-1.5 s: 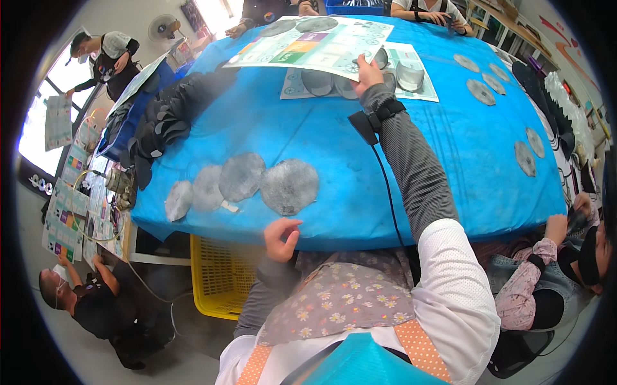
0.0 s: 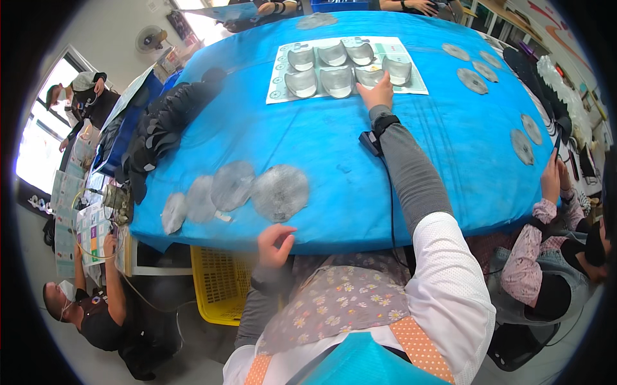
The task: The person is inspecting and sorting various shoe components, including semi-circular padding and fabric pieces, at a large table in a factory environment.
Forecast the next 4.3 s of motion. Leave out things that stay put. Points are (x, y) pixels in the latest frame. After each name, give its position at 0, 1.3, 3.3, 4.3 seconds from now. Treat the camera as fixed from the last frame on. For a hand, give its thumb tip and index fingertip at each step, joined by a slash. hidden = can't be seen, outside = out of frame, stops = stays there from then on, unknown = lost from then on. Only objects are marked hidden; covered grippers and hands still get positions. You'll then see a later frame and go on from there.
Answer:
curved gray shoe piece with white patch: (369, 76) (310, 170) (316, 177) (348, 177)
left hand: (292, 235)/(293, 231) (315, 186)/(310, 146) (263, 191)/(322, 149) (333, 175)/(315, 145)
right hand: (358, 84)/(388, 71) (341, 208)/(347, 145) (372, 159)/(377, 136) (336, 99)/(361, 66)

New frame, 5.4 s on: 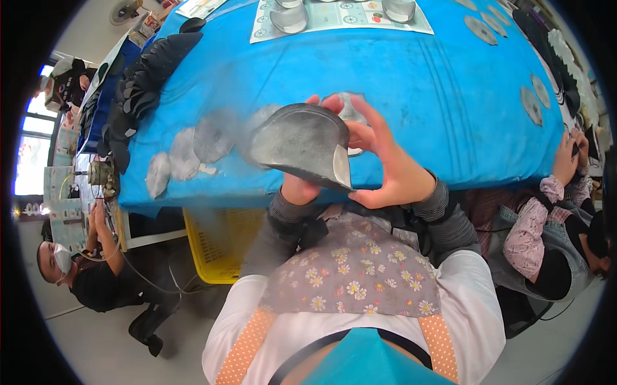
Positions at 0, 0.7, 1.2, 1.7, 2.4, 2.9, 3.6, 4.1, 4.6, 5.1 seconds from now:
curved gray shoe piece with white patch: (303, 144) (305, 160) (298, 161) (299, 159) (310, 139) (313, 136) (327, 135) (330, 142) (417, 90) (423, 102)
left hand: (300, 183)/(311, 97) (304, 212)/(314, 114) (291, 210)/(298, 107) (275, 192)/(295, 105) (330, 190)/(310, 103) (342, 195)/(342, 121) (344, 179)/(326, 114) (338, 179)/(323, 109) (335, 153)/(335, 141) (331, 155)/(325, 176)
right hand: (352, 194)/(352, 95) (339, 210)/(373, 119) (337, 217)/(364, 121) (335, 212)/(364, 120) (341, 197)/(368, 113) (344, 189)/(369, 115) (350, 185)/(373, 115) (345, 194)/(370, 115) (410, 120)/(447, 88) (470, 114)/(462, 114)

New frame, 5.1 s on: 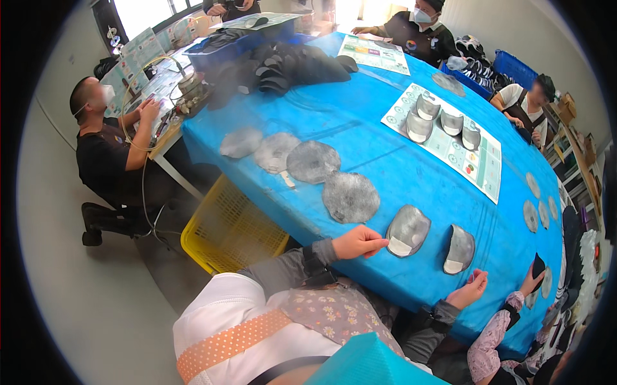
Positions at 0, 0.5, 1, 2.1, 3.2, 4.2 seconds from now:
left hand: (385, 243)/(369, 254) (389, 243)/(376, 253) (388, 244)/(387, 245) (387, 242)/(381, 249) (389, 246)/(389, 246) (389, 246)/(389, 247)

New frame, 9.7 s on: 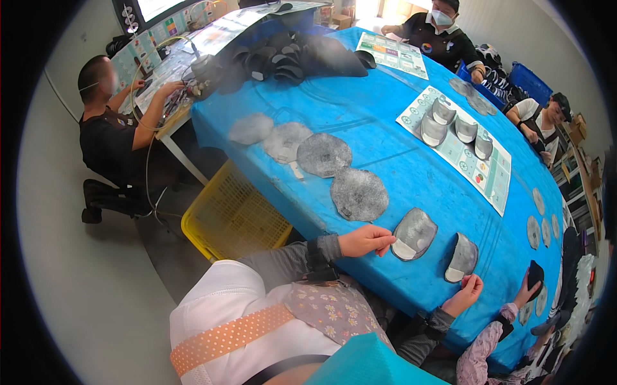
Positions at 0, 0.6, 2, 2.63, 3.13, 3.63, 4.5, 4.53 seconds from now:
large round gray fabric piece: (360, 194) (360, 194) (360, 194) (362, 192) (358, 179) (410, 229) (396, 252) (394, 251)
left hand: (393, 242)/(384, 252) (393, 250)/(394, 247) (235, 138)/(228, 141) (336, 196)/(333, 190) (328, 177)/(321, 157) (315, 173)/(303, 149) (379, 272)/(411, 223) (381, 273)/(413, 223)

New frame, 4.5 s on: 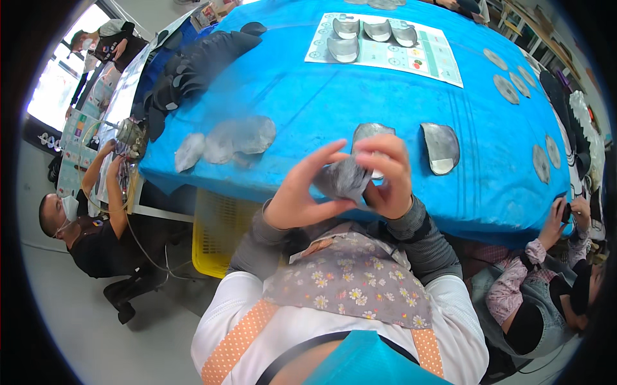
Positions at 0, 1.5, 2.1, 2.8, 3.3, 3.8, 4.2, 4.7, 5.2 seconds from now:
large round gray fabric piece: (342, 179) (322, 149) (342, 167) (337, 169) (315, 160) (323, 162) (323, 163) (323, 167) (356, 169)
left hand: (348, 207)/(344, 141) (322, 160)/(296, 122) (344, 188)/(309, 125) (339, 190)/(312, 131) (321, 176)/(314, 142) (329, 178)/(324, 142) (329, 177)/(323, 143) (330, 176)/(321, 144) (365, 184)/(351, 132)
right hand: (357, 171)/(357, 158) (344, 172)/(345, 154) (364, 152)/(373, 135) (414, 147)/(418, 143) (476, 240)/(479, 242) (472, 250)/(479, 252) (473, 249)/(475, 248) (478, 243)/(481, 240) (389, 197)/(394, 178)

